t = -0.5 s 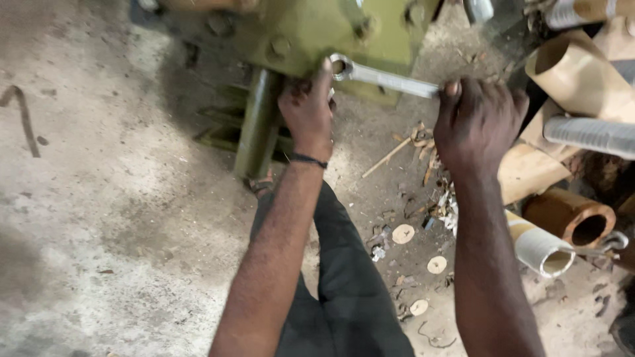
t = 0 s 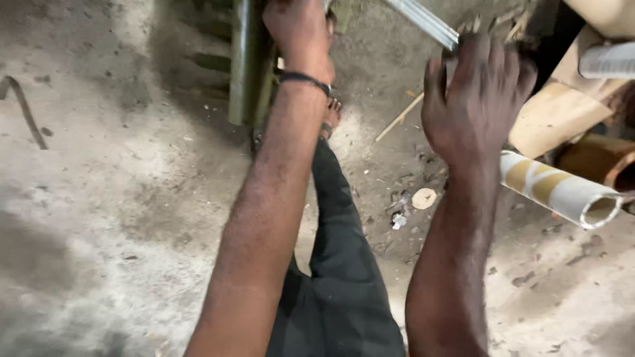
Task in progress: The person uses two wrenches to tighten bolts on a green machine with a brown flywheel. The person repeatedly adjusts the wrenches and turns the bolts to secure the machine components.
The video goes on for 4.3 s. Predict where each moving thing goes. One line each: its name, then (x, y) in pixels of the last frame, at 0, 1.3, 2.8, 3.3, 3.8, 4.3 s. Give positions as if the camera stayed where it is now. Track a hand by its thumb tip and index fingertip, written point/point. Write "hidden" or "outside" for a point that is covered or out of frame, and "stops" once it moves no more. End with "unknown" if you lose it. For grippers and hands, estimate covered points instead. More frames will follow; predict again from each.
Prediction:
long silver ring wrench: (437, 29) outside outside outside outside outside
small silver wrench: hidden hidden (378, 35) (372, 43) (368, 49) (360, 48)
left hand: outside outside (394, 25)/(391, 12) outside/(379, 0) (369, 63)/(370, 78) (366, 50)/(360, 66)
right hand: (448, 54)/(477, 24) (473, 6)/outside outside outside outside (500, 12)/(522, 24)

